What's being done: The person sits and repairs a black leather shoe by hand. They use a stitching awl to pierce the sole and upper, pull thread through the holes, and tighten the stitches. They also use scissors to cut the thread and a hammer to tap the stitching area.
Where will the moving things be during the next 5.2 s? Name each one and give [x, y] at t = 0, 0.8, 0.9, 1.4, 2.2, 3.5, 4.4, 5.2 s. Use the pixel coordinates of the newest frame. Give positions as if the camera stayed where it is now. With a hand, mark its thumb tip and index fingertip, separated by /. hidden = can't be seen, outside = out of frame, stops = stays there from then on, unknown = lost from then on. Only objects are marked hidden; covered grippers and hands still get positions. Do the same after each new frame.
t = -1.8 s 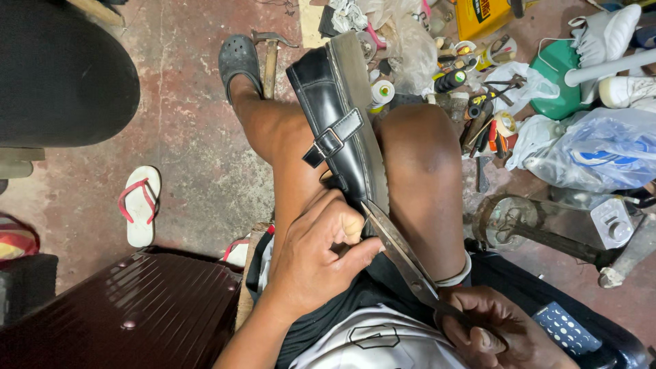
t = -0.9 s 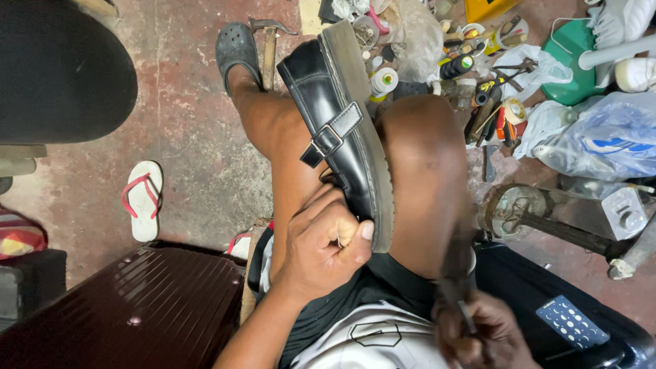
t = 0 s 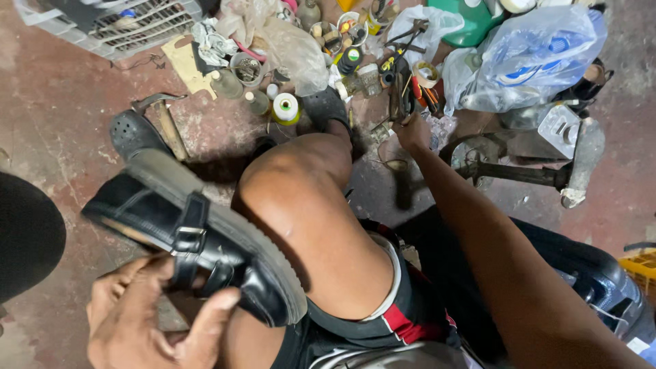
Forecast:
black leather buckle shoe: [195, 234] [192, 238] [188, 244] [242, 252] [201, 287] [209, 277] [208, 281] [213, 279]
wooden-handled stitching awl: hidden hidden hidden hidden [383, 153] [346, 279] [315, 300] [351, 279]
pale stitching thread: hidden hidden hidden hidden hidden hidden [292, 301] [304, 284]
left hand: [240, 285]/[172, 257] [216, 262]/[202, 249] [220, 270]/[202, 258] [279, 270]/[251, 271] [252, 305]/[244, 309] [255, 294]/[241, 305] [253, 301]/[241, 300] [253, 301]/[243, 294]
right hand: [388, 119]/[403, 120] [379, 170]/[393, 155] [375, 180]/[391, 163] [347, 184]/[348, 182] [376, 144]/[367, 137] [339, 283]/[339, 290] [321, 311]/[307, 295] [342, 288]/[338, 280]

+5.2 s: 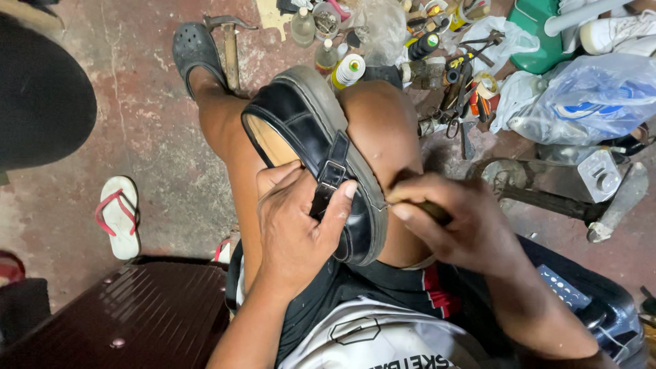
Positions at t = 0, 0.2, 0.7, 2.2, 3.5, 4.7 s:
wooden-handled stitching awl: [428, 209] [402, 207] [395, 207] [390, 204] [407, 204] [421, 173]
pale stitching thread: [377, 203] [379, 204] [374, 207] [370, 215] [360, 220] [362, 168]
left hand: [353, 187]/[341, 180] [353, 188]/[341, 178] [355, 189]/[340, 179] [353, 190]/[337, 185] [351, 192]/[341, 177] [326, 191]/[333, 181]
right hand: [416, 215]/[414, 207] [403, 216]/[392, 198] [401, 218]/[394, 204] [396, 214]/[389, 200] [391, 202]/[387, 186] [409, 169]/[406, 169]

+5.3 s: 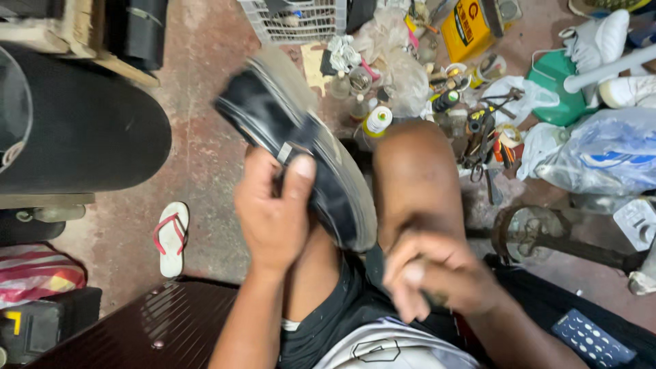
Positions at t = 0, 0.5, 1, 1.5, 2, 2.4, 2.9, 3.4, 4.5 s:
black leather buckle shoe: [299, 146] [310, 117] [336, 42] [378, 159] [367, 154] [353, 161] [336, 183] [342, 191] [350, 193]
wooden-handled stitching awl: [433, 292] [379, 277] [336, 265] [427, 225] [409, 201] [393, 204] [405, 208] [417, 212] [404, 225]
pale stitching thread: [385, 206] [387, 215] [387, 210] [384, 191] [381, 166] [353, 168] [334, 187] [370, 216] [381, 225]
left hand: [303, 160]/[300, 158] outside outside [359, 171]/[375, 152] [372, 170]/[322, 122] [343, 167]/[331, 151] [323, 186]/[307, 144] [340, 203]/[324, 168] [350, 204]/[347, 168]
right hand: [406, 268]/[391, 276] [279, 346]/[268, 353] [323, 239]/[309, 242] [427, 209]/[387, 151] [379, 219]/[387, 148] [367, 222]/[378, 152] [364, 222]/[372, 159] [390, 205]/[395, 186] [401, 233]/[392, 216]

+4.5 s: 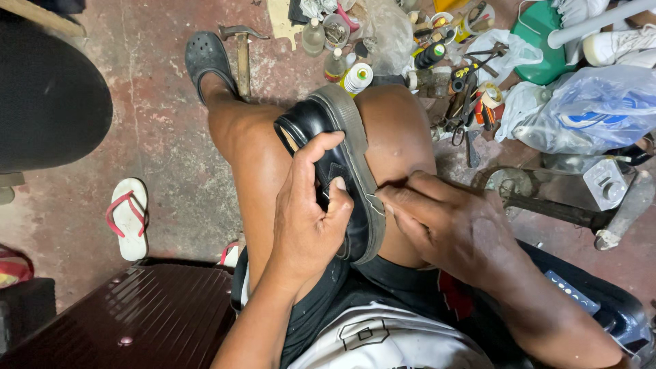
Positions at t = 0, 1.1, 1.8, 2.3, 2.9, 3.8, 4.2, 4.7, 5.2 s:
wooden-handled stitching awl: [400, 203] [431, 181] [394, 192] [411, 185] [437, 165] [405, 182] [412, 175] [421, 192] [401, 191]
pale stitching thread: [373, 203] [358, 173] [358, 183] [356, 184] [359, 165] [350, 170] [366, 180] [364, 192] [363, 192]
left hand: [338, 182]/[333, 137] [338, 169]/[343, 139] [330, 173]/[342, 139] [328, 174]/[340, 134] [331, 174]/[346, 135] [322, 179]/[336, 136] stops
right hand: [397, 212]/[387, 193] [409, 186]/[402, 178] [394, 202]/[389, 184] [385, 193]/[394, 188] [423, 177]/[415, 166] [378, 187]/[386, 181] [400, 179]/[408, 193] [401, 188]/[393, 173] [381, 187]/[382, 177]

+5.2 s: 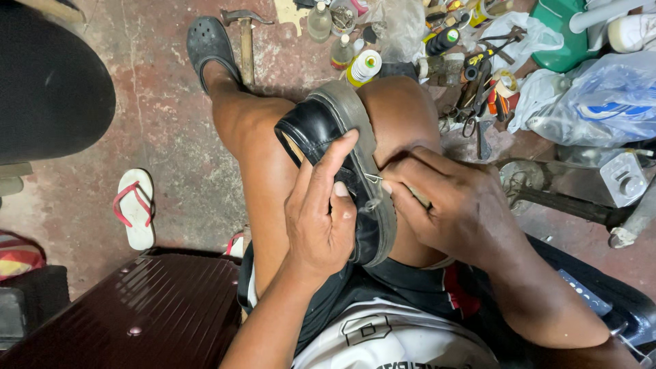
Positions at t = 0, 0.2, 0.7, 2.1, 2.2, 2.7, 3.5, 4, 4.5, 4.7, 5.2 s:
wooden-handled stitching awl: [412, 192] [417, 181] [421, 175] [444, 179] [440, 183] [444, 162] [403, 184] [439, 179] [461, 192] [422, 200] [413, 179]
pale stitching thread: [372, 193] [376, 200] [378, 201] [381, 190] [378, 186] [373, 182] [361, 186] [385, 162] [365, 196] [364, 197] [361, 192]
left hand: [335, 182]/[348, 134] [335, 183]/[346, 136] [340, 186]/[349, 137] [372, 191]/[358, 150] [366, 189]/[358, 161] [349, 186]/[345, 182] [343, 186]/[345, 182] [342, 187]/[351, 182] [346, 196]/[350, 191] [346, 198]/[350, 192] [343, 200]/[349, 194]
right hand: [391, 187]/[392, 177] [385, 186]/[393, 175] [391, 181]/[395, 191] [410, 171]/[405, 154] [405, 176]/[400, 158] [416, 156]/[429, 146] [385, 183]/[387, 167] [427, 154]/[421, 167] [441, 183]/[434, 165] [393, 188]/[386, 171] [379, 182]/[386, 177]

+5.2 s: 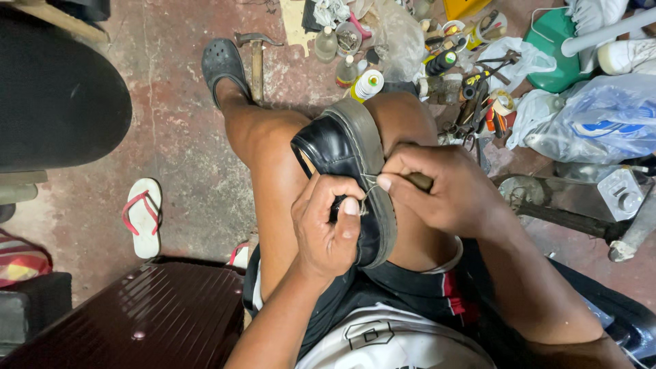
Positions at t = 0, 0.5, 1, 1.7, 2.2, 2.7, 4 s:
black leather buckle shoe: [352, 176] [350, 177] [366, 173] [382, 158] [385, 148] [373, 162] [357, 173]
large metal scissors: [476, 119] [476, 119] [479, 119] [482, 120] [473, 118] [482, 108] [408, 232]
wooden-handled stitching awl: [415, 180] [613, 168] [488, 138] hidden hidden hidden hidden
pale stitching thread: [367, 192] [407, 152] [371, 175] [410, 159] [411, 168] [380, 175] [349, 178]
left hand: [350, 197]/[355, 193] [351, 194]/[352, 192] [350, 199]/[335, 143] [393, 163]/[386, 155] [423, 171]/[403, 139] [372, 181]/[369, 165] [334, 159]/[335, 165]
right hand: [384, 183]/[390, 179] [646, 101]/[615, 120] [492, 113]/[482, 112] [467, 139]/[478, 136] [462, 125]/[457, 129] [482, 115]/[471, 130] [465, 269]/[464, 280]

